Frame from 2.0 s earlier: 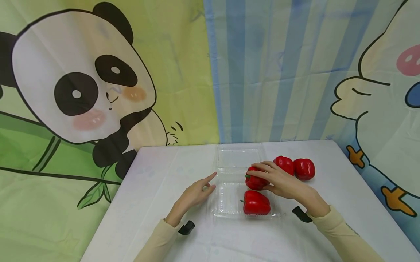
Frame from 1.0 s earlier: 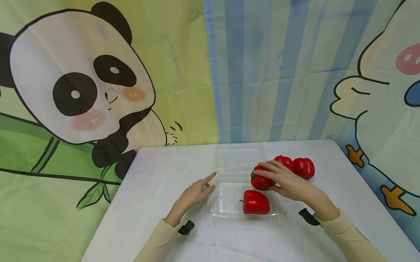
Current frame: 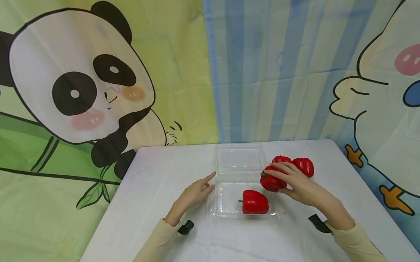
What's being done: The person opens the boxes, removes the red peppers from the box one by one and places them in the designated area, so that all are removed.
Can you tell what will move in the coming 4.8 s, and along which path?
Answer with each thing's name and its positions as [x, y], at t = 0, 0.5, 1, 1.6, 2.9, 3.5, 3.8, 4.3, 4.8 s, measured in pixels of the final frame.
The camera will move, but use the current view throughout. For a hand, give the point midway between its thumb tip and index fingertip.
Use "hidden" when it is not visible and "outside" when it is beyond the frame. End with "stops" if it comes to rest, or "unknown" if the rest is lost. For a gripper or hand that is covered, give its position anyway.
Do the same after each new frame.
red bell pepper: [273, 179] [280, 182] [286, 186] stops
right hand: [272, 185] [278, 186] [286, 190] [289, 191] [285, 190] [284, 189] [283, 189] stops

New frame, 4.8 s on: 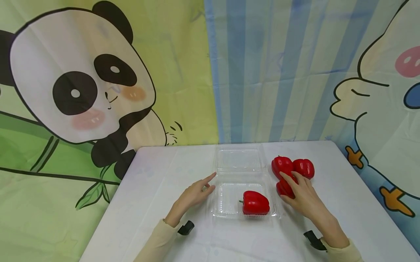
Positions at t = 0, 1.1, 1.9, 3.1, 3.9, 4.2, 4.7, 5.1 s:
right hand: [281, 189] [271, 190] [261, 194] [254, 206] stops

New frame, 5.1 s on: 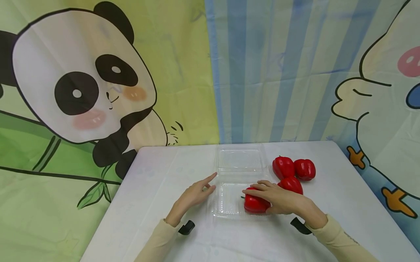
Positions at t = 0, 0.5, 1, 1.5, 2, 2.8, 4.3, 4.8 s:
red bell pepper: [257, 201] [257, 200] [256, 198] [256, 197] [257, 196] [262, 192] [275, 187] [282, 188]
right hand: [255, 205] [255, 205] [255, 204] [255, 203] [257, 202] [262, 199] [276, 195] [283, 194]

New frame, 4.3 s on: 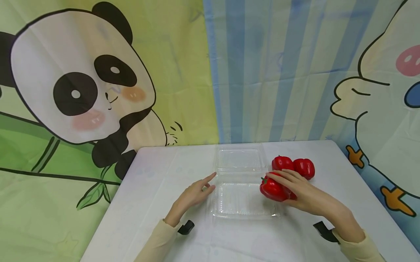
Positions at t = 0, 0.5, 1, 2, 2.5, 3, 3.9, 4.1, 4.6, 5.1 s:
red bell pepper: [274, 186] [281, 187] [290, 189] [304, 189] [311, 188] stops
right hand: [275, 194] [282, 194] [291, 193] [305, 194] [313, 191] [316, 190] [314, 191] stops

